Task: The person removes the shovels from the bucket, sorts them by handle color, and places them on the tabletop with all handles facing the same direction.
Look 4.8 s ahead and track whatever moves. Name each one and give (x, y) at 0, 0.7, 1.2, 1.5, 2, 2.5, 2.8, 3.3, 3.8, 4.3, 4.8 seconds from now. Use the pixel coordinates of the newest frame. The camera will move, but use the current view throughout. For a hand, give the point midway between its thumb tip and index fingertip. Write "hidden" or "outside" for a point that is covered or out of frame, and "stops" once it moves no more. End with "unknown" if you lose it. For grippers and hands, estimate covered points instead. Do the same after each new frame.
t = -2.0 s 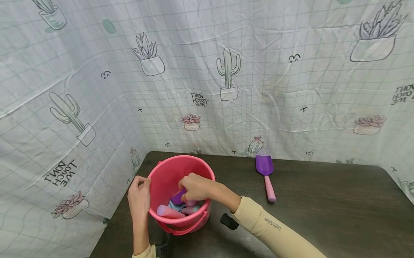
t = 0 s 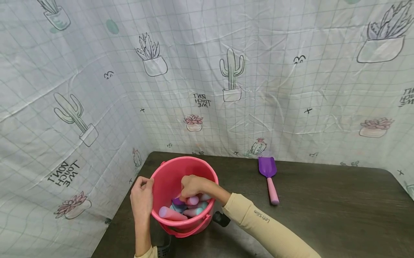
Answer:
purple shovel with pink handle: (185, 200) (186, 194) (187, 192) (187, 186) (191, 182) (194, 176) (200, 171) (210, 163) (224, 156) (236, 153) (243, 155)
right hand: (193, 199) (197, 194) (199, 192) (198, 188) (201, 181) (205, 177) (208, 175) (219, 165) (232, 158) (242, 156) (250, 158)

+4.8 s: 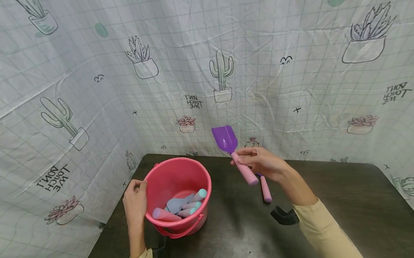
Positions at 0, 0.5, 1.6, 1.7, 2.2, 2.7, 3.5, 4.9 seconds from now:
purple shovel with pink handle: (234, 156) (243, 154) (257, 155) (258, 155) (263, 156) (271, 158) (280, 165) (287, 175)
right hand: (240, 158) (250, 156) (262, 157) (264, 157) (269, 158) (277, 160) (287, 167) (291, 178)

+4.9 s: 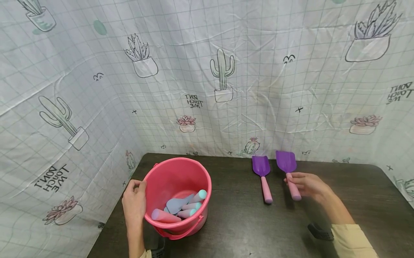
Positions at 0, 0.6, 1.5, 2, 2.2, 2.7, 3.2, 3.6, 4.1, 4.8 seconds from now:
right hand: (292, 178) (295, 180) (294, 181) (294, 182) (294, 182) (298, 183) (299, 180) (297, 167) (292, 161) (276, 152)

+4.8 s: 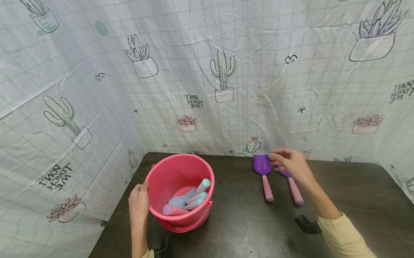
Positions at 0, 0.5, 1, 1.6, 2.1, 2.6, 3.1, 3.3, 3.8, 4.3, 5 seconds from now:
right hand: (277, 153) (261, 152) (247, 157) (222, 169) (205, 176) (192, 191) (188, 204) (186, 204) (182, 203) (182, 204) (187, 209)

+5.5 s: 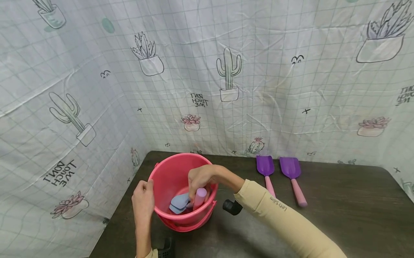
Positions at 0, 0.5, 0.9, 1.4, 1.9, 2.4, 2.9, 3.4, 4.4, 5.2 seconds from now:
purple shovel with pink handle: (197, 204) (195, 198) (194, 190) (195, 184) (200, 176) (207, 165) (215, 156) (226, 148) (257, 148) (291, 154)
right hand: (200, 199) (203, 190) (204, 182) (205, 184) (209, 179) (216, 166) (222, 156) (234, 148) (263, 149) (297, 155)

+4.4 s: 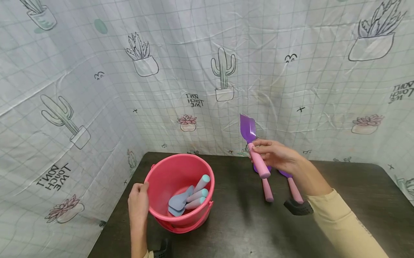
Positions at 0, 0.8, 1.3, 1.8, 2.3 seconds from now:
purple shovel with pink handle: (252, 147) (287, 152) (301, 161) (309, 165) (315, 170)
right hand: (258, 148) (292, 153) (305, 161) (314, 165) (319, 169)

